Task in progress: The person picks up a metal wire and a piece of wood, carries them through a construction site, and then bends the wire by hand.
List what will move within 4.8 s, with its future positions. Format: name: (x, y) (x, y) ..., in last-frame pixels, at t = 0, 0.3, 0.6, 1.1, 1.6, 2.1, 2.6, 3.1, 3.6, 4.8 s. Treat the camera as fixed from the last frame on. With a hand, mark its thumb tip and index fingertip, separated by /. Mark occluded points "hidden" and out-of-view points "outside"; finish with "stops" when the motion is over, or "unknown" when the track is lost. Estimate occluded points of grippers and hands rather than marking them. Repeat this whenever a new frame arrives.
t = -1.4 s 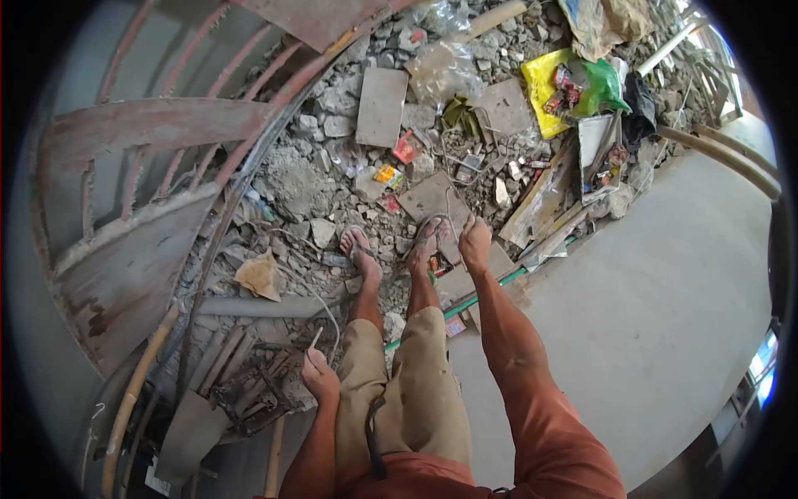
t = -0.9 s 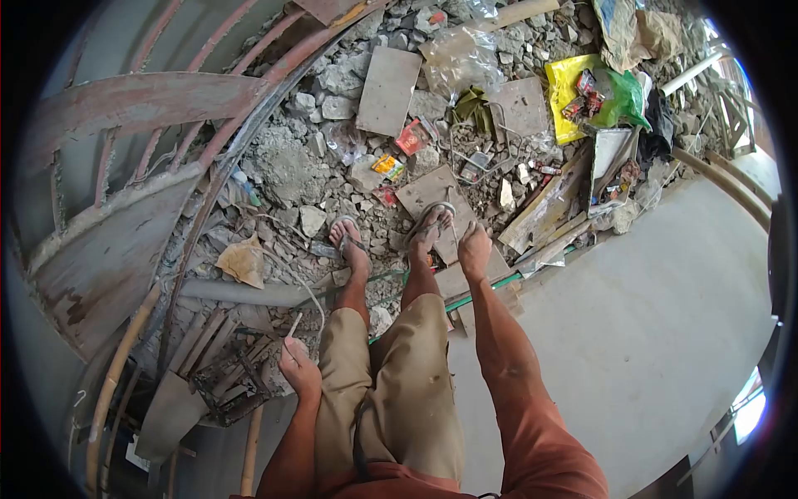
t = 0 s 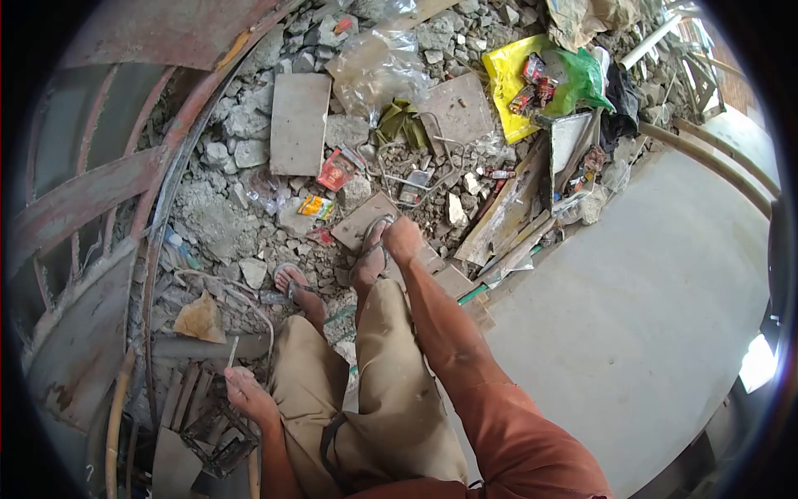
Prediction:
bent gray metal wire: (263, 317) (258, 330) (260, 370) outside hidden outside (399, 419) (387, 319) (376, 239) (370, 263)
left hand: (226, 367)/(248, 378) (226, 382)/(247, 390) (237, 407)/(255, 412) outside unknown
right hand: (389, 224)/(396, 229) (386, 228)/(390, 232) (442, 207)/(438, 213) (523, 347)/(432, 262) unknown

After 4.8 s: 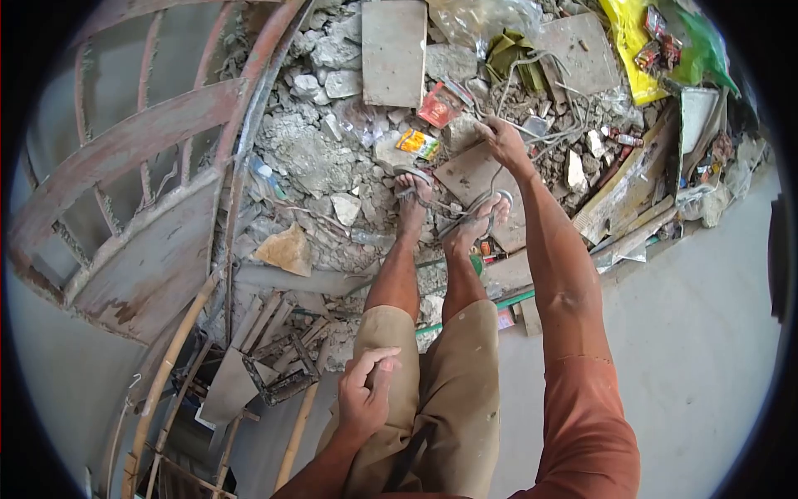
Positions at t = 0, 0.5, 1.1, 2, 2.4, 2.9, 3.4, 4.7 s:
bent gray metal wire: (471, 213) (462, 212) (465, 202) (512, 257) hidden hidden hidden hidden
left hand: (390, 359)/(396, 349) (388, 329)/(395, 324) (392, 314)/(400, 311) (363, 281)/(373, 274) unknown
right hand: (476, 122)/(485, 126) (480, 128)/(488, 131) (471, 137)/(484, 143) (638, 182)/(629, 205) unknown

